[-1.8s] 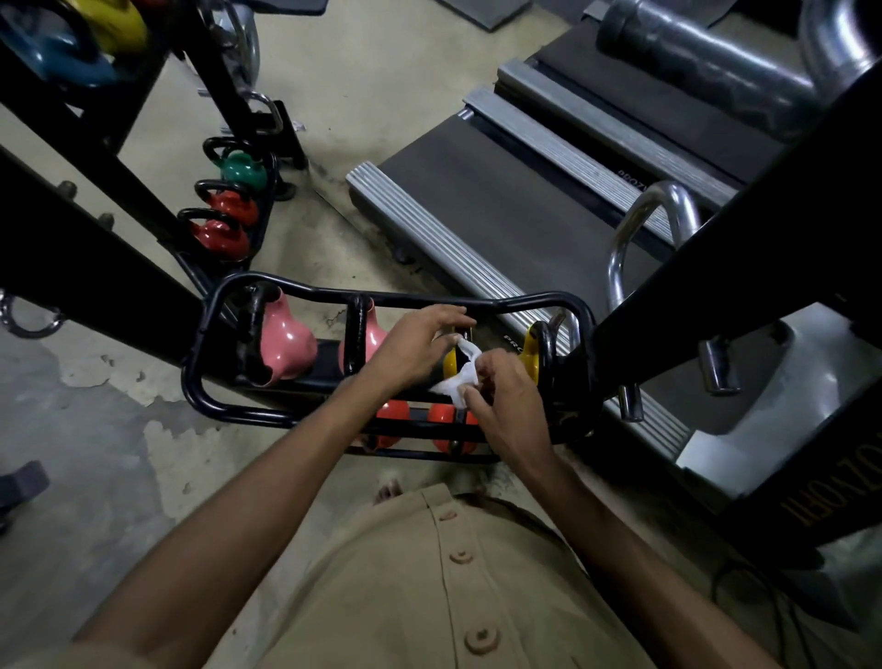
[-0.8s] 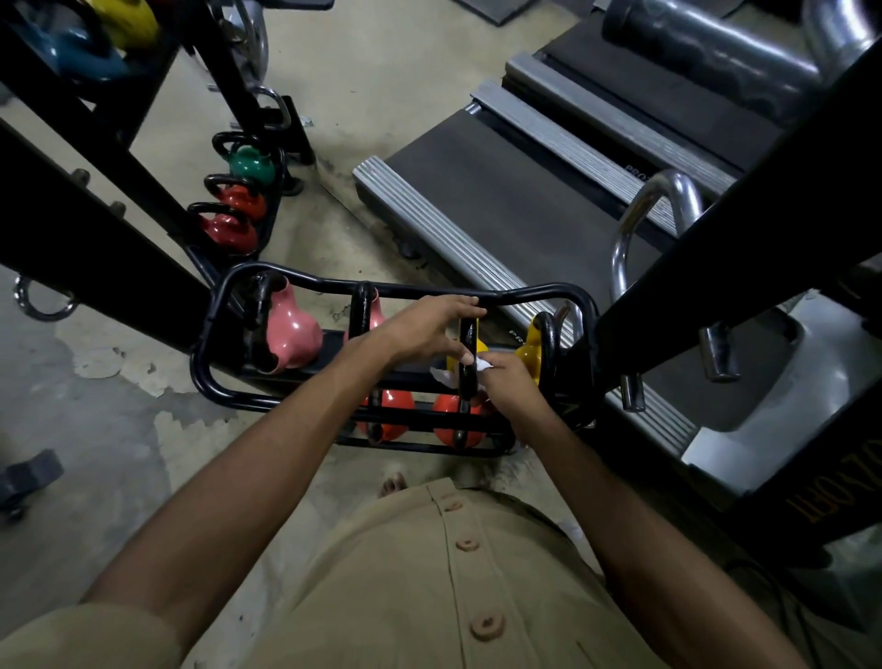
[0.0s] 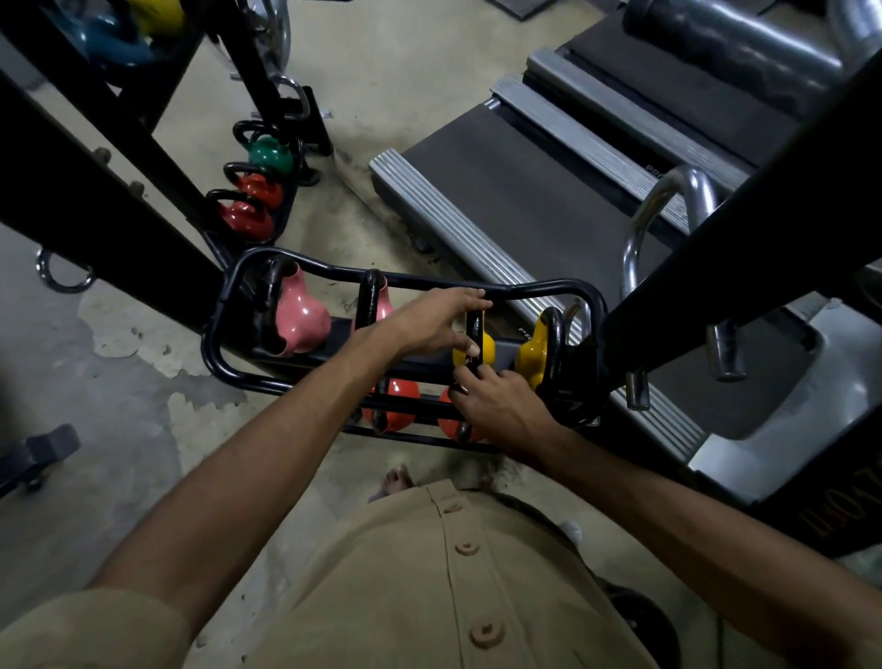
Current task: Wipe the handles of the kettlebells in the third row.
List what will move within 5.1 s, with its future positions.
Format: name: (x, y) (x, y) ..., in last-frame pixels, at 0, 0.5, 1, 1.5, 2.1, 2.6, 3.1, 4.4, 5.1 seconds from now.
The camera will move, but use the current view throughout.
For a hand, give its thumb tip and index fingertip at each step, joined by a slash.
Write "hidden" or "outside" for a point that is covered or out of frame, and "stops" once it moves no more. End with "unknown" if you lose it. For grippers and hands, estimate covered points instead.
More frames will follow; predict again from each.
white wet wipe: (456, 390) (486, 390) (486, 359) (476, 363) (481, 372) (486, 380) (486, 354) (545, 313) (535, 326)
left hand: (473, 347)/(489, 296) (474, 350)/(488, 297) (475, 353)/(487, 299) (474, 347)/(488, 297) (474, 348)/(485, 296) (476, 347)/(486, 295) (477, 353)/(468, 274) (509, 372)/(497, 325) (554, 395)/(542, 384)
right hand: (467, 404)/(461, 390) (489, 387)/(487, 390) (492, 361)/(475, 362) (468, 397)/(461, 388) (474, 408)/(466, 398) (479, 398)/(477, 401) (489, 347)/(480, 360) (542, 318)/(546, 316) (551, 313)/(547, 311)

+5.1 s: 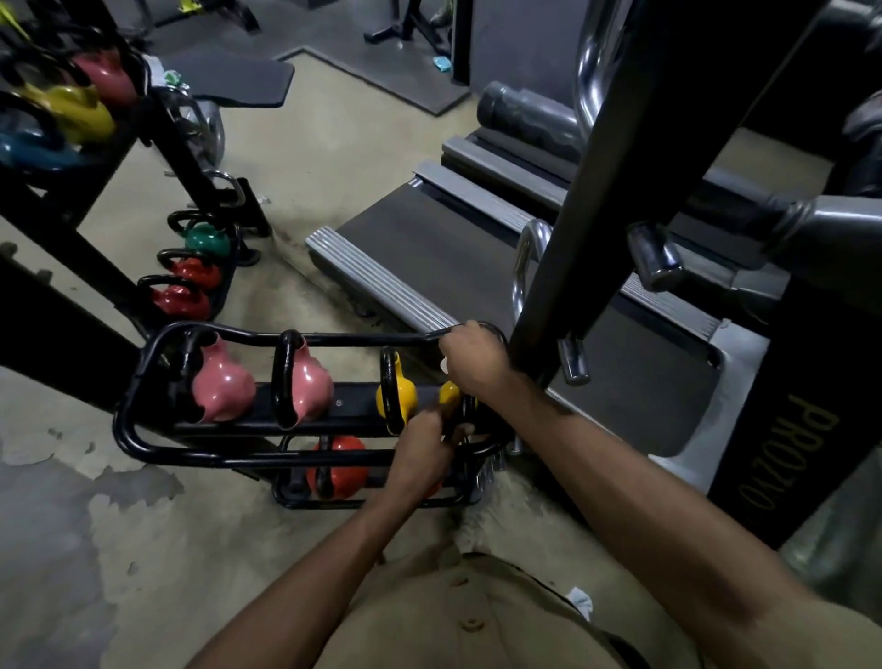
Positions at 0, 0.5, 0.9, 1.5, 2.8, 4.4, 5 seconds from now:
white wet wipe: (445, 366) (445, 372) (445, 377) (436, 345) (454, 357) (457, 382) (468, 395)
left hand: (468, 426)/(457, 418) (473, 422)/(466, 420) (462, 429)/(462, 425) (472, 419)/(466, 405) (462, 420)/(462, 402) (461, 425)/(462, 413) (452, 366)/(467, 352)
right hand: (457, 352)/(455, 351) (447, 346)/(444, 345) (460, 351)/(448, 375) (446, 344)/(450, 355) (456, 384)/(449, 371) (470, 372)/(459, 376) (479, 390)/(483, 380)

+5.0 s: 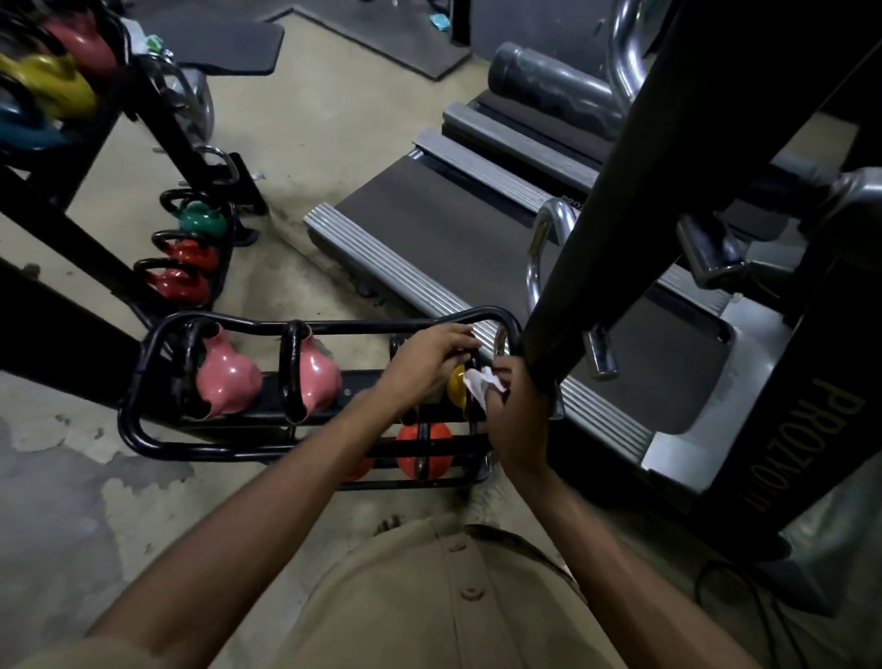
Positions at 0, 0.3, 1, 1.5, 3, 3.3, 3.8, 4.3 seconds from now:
white wet wipe: (482, 385) (482, 373) (473, 384) (468, 411) (453, 389) (463, 400) (480, 418) (459, 397)
right hand: (494, 380)/(498, 369) (484, 356)/(473, 371) (482, 357)/(471, 374) (478, 415)/(478, 412) (473, 384)/(469, 391) (473, 421)/(472, 426) (489, 413)/(491, 423) (468, 388)/(463, 387)

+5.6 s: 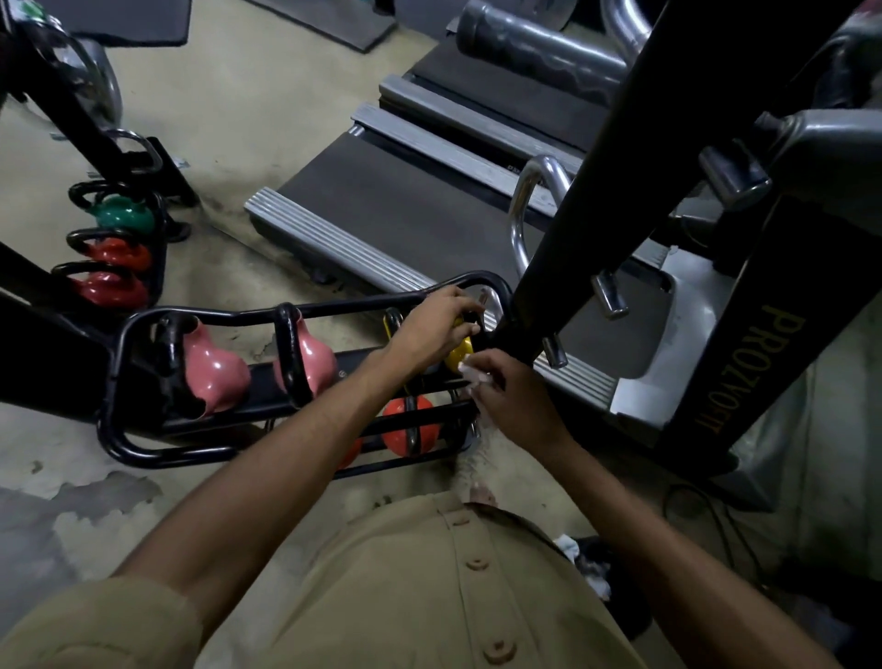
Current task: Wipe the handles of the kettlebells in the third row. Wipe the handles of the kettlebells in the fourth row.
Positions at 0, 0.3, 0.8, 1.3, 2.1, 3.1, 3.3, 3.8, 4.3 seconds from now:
white wet wipe: (474, 374) (471, 396) (405, 467) (343, 579) (339, 416) (327, 399) (328, 400) (309, 385) (311, 391)
left hand: (476, 328)/(481, 308) (453, 335)/(463, 321) (393, 483)/(400, 474) (313, 586)/(325, 573) (333, 455)/(319, 418) (334, 472)/(321, 415) (334, 472)/(320, 416) (336, 469)/(317, 432) (328, 471)/(311, 439)
right hand: (476, 380)/(466, 367) (478, 402)/(477, 364) (420, 473)/(410, 444) (357, 579)/(357, 570) (344, 415)/(339, 413) (323, 401)/(326, 410) (321, 410)/(317, 407) (318, 388)/(321, 387) (304, 405)/(303, 398)

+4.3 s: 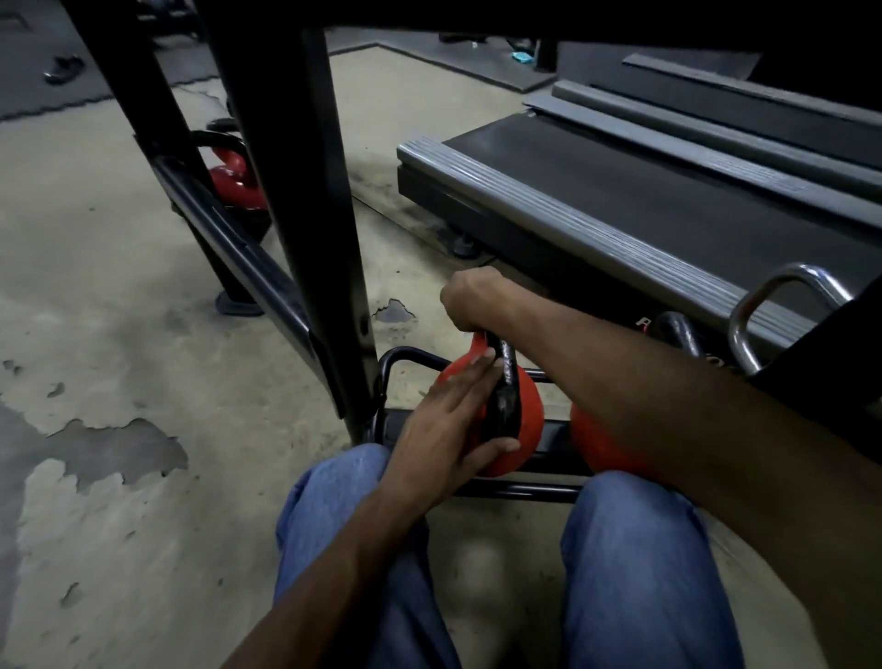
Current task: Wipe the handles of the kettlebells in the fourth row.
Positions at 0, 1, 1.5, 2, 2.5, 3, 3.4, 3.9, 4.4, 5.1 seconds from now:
white wet wipe: (486, 294) (504, 297) (472, 324) (475, 329) (510, 343) (511, 347) (512, 347) (516, 345) (520, 343) (476, 333)
left hand: (518, 434)/(494, 355) (506, 430)/(493, 352) (507, 430)/(493, 352) (509, 426)/(497, 354) (508, 428)/(497, 355) (506, 429)/(490, 359) (506, 432)/(489, 371) (507, 434)/(498, 401) (506, 430)/(497, 401) (503, 453)/(487, 402)
right hand: (468, 316)/(464, 312) (498, 302)/(494, 329) (476, 318)/(489, 328) (505, 336)/(474, 336) (510, 345)/(490, 345) (523, 375)/(506, 346) (510, 349)/(498, 350) (466, 377)/(497, 373) (519, 360)/(505, 369) (485, 346)/(462, 344)

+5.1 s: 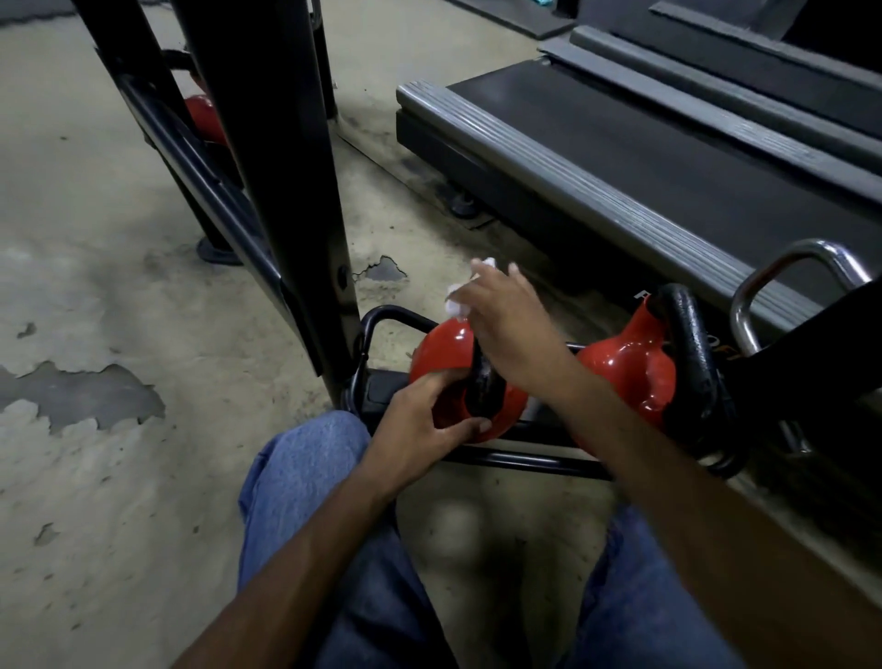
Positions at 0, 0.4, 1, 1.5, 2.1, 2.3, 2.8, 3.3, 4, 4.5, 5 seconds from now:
white wet wipe: (464, 294) (487, 320) (486, 318) (468, 366) (512, 363) (471, 348) (473, 388) (491, 355) (448, 410) (483, 408) (461, 358)
left hand: (483, 422)/(471, 368) (483, 422)/(474, 370) (472, 428)/(469, 376) (482, 427)/(473, 367) (476, 428)/(468, 370) (479, 428)/(471, 370) (480, 422)/(475, 375) (474, 428)/(468, 370) (472, 426)/(466, 379) (466, 417)/(461, 366) (468, 424)/(469, 372)
right hand: (473, 308)/(448, 305) (509, 347)/(494, 332) (509, 353)/(489, 321) (485, 388)/(464, 369) (512, 382)/(496, 363) (489, 363)/(469, 342) (480, 400)/(472, 386) (514, 362)/(483, 353) (460, 400)/(473, 395) (505, 410)/(496, 410) (499, 353)/(475, 347)

